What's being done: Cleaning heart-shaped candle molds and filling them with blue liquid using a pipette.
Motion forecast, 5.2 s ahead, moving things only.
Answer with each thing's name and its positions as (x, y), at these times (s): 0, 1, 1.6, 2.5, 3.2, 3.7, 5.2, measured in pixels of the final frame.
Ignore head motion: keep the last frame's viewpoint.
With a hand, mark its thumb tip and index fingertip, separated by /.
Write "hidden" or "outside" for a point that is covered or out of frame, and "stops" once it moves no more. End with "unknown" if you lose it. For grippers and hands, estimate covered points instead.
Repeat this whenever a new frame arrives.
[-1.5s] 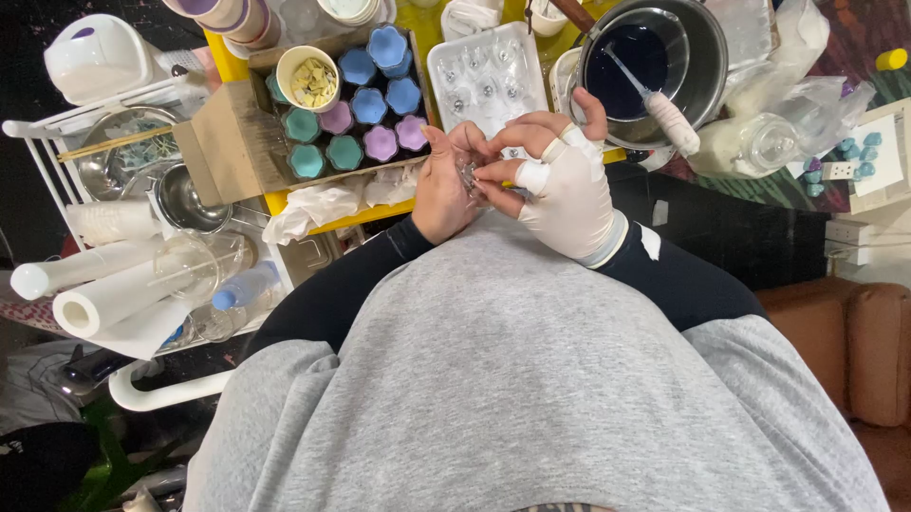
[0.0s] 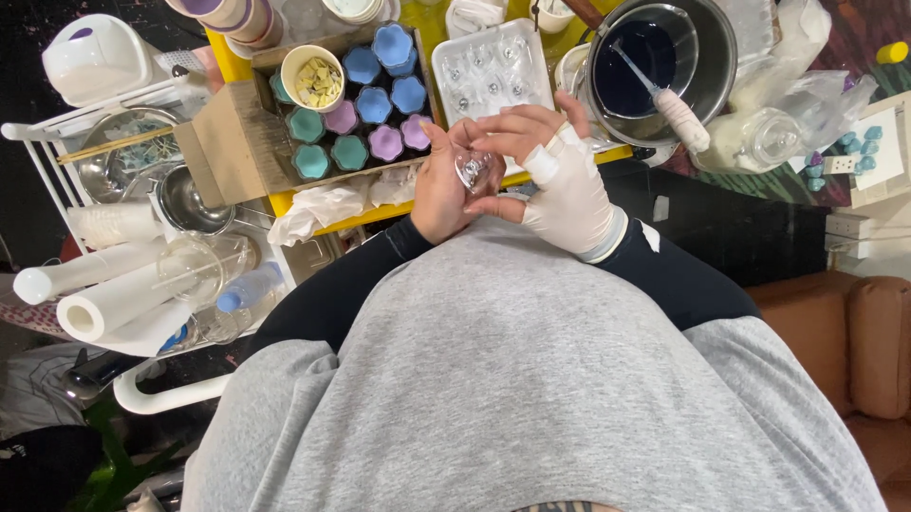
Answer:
clear heart-shaped candle mold: (474, 172) (477, 141) (482, 133) hidden hidden hidden hidden
yellow paper scraps: hidden (402, 196) (405, 196) (395, 193) (410, 197) (435, 202) hidden
white tissue: (393, 188) (393, 188) (393, 188) (393, 188) (393, 188) (393, 188) (375, 181)
left hand: (422, 123)/(482, 145) (390, 151)/(408, 122) (405, 158)/(422, 121) (389, 159)/(421, 120) (391, 141)/(440, 129) (414, 140)/(471, 134) (283, 212)/(306, 241)
right hand: (470, 215)/(479, 147) (475, 161)/(461, 112) (482, 143)/(470, 117) (431, 182)/(427, 164) (422, 199)/(425, 187) (446, 194)/(449, 174) (406, 183)/(396, 170)

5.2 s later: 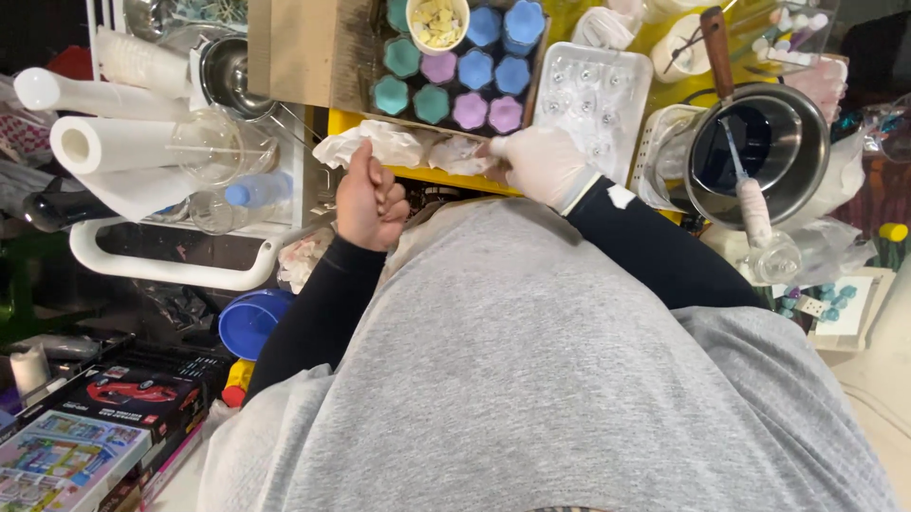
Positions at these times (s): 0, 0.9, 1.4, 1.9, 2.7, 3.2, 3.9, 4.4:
white tissue: (460, 155) (479, 136) (494, 167) (452, 155) (493, 143) (465, 163) (466, 183) (466, 183)
left hand: (362, 142)/(370, 179) (454, 155)/(452, 148) (464, 163)/(462, 169) (434, 135)/(437, 137) (393, 84)/(408, 87) (402, 82)/(447, 95) (394, 153)/(465, 86) (409, 195)/(456, 84)
right hand: (489, 171)/(485, 155) (494, 134)/(492, 131) (565, 125)/(503, 137) (487, 215)/(505, 181) (483, 153)/(490, 135) (469, 195)/(455, 134) (489, 176)/(459, 151) (470, 154)/(452, 141)

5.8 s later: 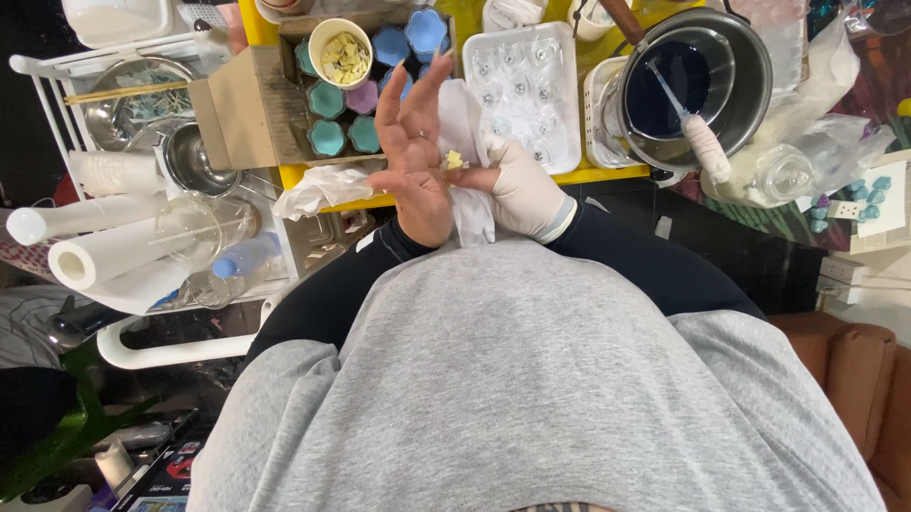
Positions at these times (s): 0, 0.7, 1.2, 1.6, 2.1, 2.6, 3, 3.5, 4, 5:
white tissue: (467, 156) (470, 156) (471, 152) (462, 174) (465, 156) (435, 156) (418, 170) (411, 174) (384, 160) (297, 146)
left hand: (367, 186)/(401, 79) (353, 189)/(371, 79) (470, 180)/(484, 142) (446, 162)/(461, 148) (462, 153)/(448, 121) (427, 164)/(433, 135) (414, 182)/(420, 177) (406, 193)/(416, 187) (390, 167)/(391, 159) (435, 194)/(446, 135)
right hand: (456, 178)/(440, 149) (461, 172)/(446, 136) (480, 149)/(479, 151) (484, 194)/(446, 156) (483, 159)/(499, 130) (463, 199)/(434, 163) (503, 151)/(504, 129) (504, 184)/(504, 175) (474, 172)/(508, 145) (452, 169)/(464, 171)

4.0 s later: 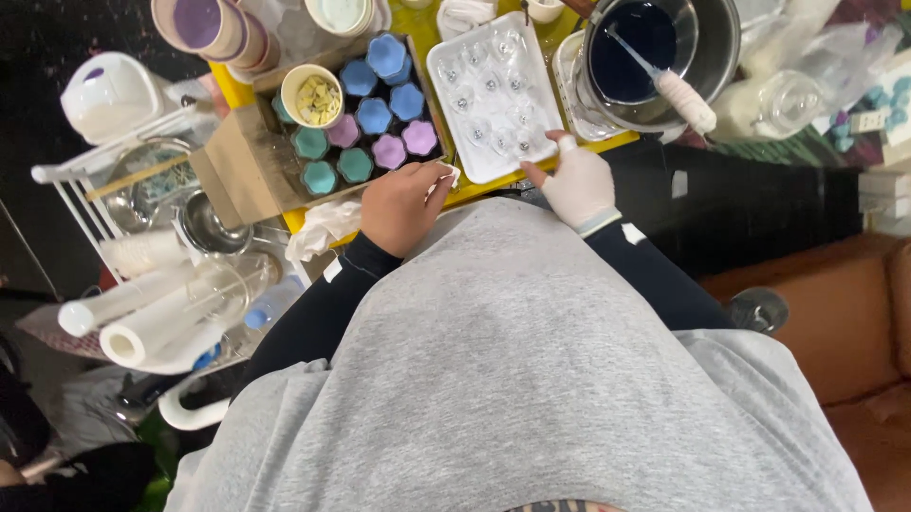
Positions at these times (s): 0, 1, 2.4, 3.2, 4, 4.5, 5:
clear heart-shaped candle mold: (522, 146) hidden hidden hidden (445, 163) (453, 152) (482, 142)
white tissue: (447, 175) (364, 185) stops
left hand: (450, 180)/(448, 173) (497, 197)/(502, 138) (468, 197)/(475, 161) (451, 194)/(456, 156) (447, 187)/(449, 149) (461, 171)/(463, 130) (494, 160)/(490, 121)
right hand: (523, 167)/(552, 133) (503, 168)/(513, 168) (500, 166)/(493, 135) (496, 163)/(482, 135) (488, 175)/(490, 152) (649, 22)/(655, 35) (636, 24)/(652, 9)

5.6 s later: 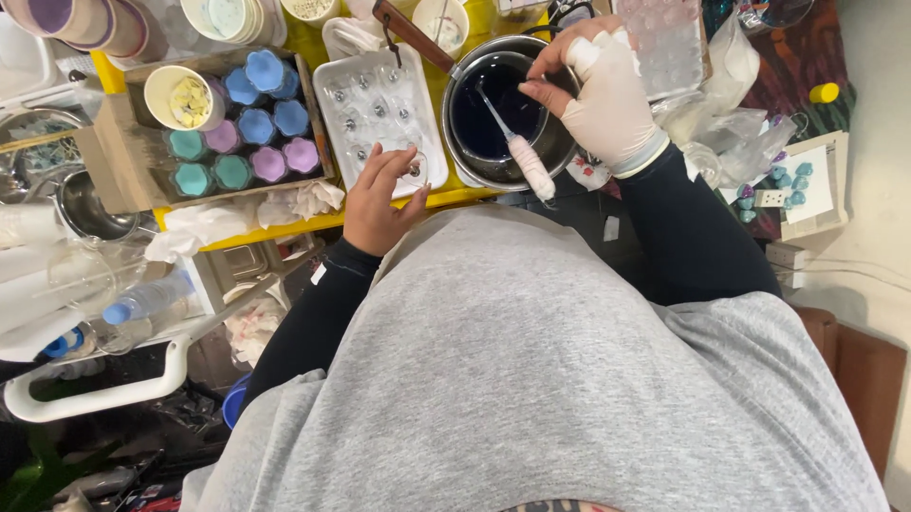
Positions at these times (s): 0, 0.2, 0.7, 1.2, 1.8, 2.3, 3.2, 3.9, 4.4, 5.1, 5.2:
clear heart-shaped candle mold: (411, 169) (412, 167) (372, 150) (341, 128) (330, 128) (336, 127) (366, 125) (366, 126) (367, 129) (383, 129) (393, 123)
metal spoon with wrapped handle: (521, 149) (521, 149) (521, 149) (473, 133) (504, 111) (499, 113) (541, 105) (537, 104) (555, 98) stops
left hand: (424, 187)/(414, 149) (425, 184)/(414, 144) (385, 164)/(366, 120) (359, 140)/(344, 91) (347, 144)/(333, 94) (352, 139)/(334, 96) (380, 145)/(357, 108) (378, 146)/(352, 110) (378, 150)/(352, 113) (393, 155)/(369, 110) (400, 150)/(380, 106)
right hand: (529, 89)/(540, 83) (530, 75)/(525, 62) (524, 158)/(527, 109) (466, 186)/(450, 149) (475, 106)/(490, 106) (471, 119)/(482, 114) (546, 90)/(554, 97) (528, 104)/(541, 116) (577, 88)/(579, 95) (571, 86)/(573, 93) (581, 88)/(582, 98)

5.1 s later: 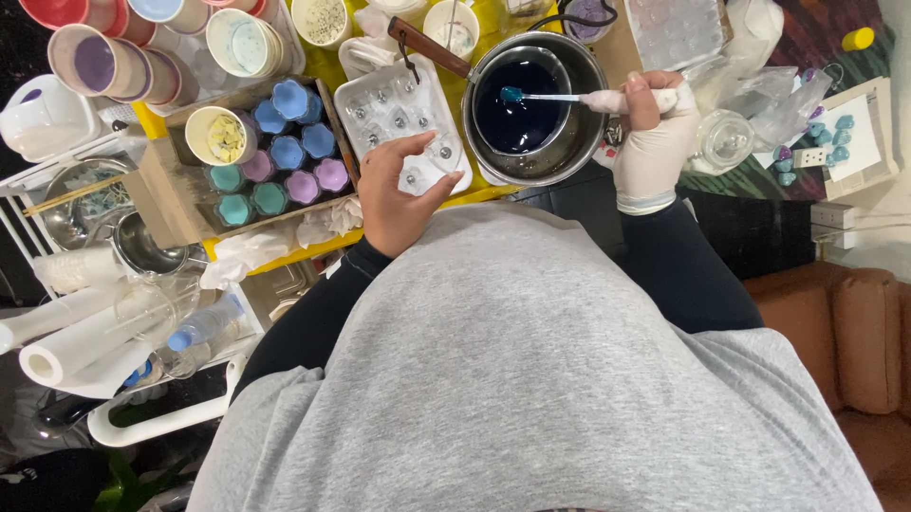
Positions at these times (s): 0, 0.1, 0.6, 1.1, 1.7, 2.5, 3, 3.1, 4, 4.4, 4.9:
clear heart-shaped candle mold: (444, 152) (456, 145) (501, 111) (525, 115) (525, 117) (498, 127) (505, 131) (512, 127) (525, 123) (514, 125) (501, 131)
metal spoon with wrapped handle: (604, 100) (611, 100) (651, 108) (651, 126) (621, 164) (610, 120) (646, 110) (656, 112) (620, 176) (635, 141) (626, 114)
left hand: (456, 176)/(430, 136) (464, 171)/(442, 130) (511, 140)/(492, 99) (532, 140)/(513, 97) (534, 145)/(512, 100) (507, 155)/(488, 115) (509, 160)/(494, 117) (519, 156)/(502, 115) (534, 152)/(512, 108) (522, 155)/(502, 112) (509, 159)/(489, 115)
right hand: (634, 82)/(635, 89) (646, 83)/(645, 92) (703, 86)/(705, 100) (691, 113)/(693, 121) (629, 170)/(643, 188) (629, 110)/(633, 113) (685, 94)/(686, 99) (698, 95)/(702, 100) (619, 188)/(640, 199) (654, 135)/(663, 152) (658, 98)/(661, 100)

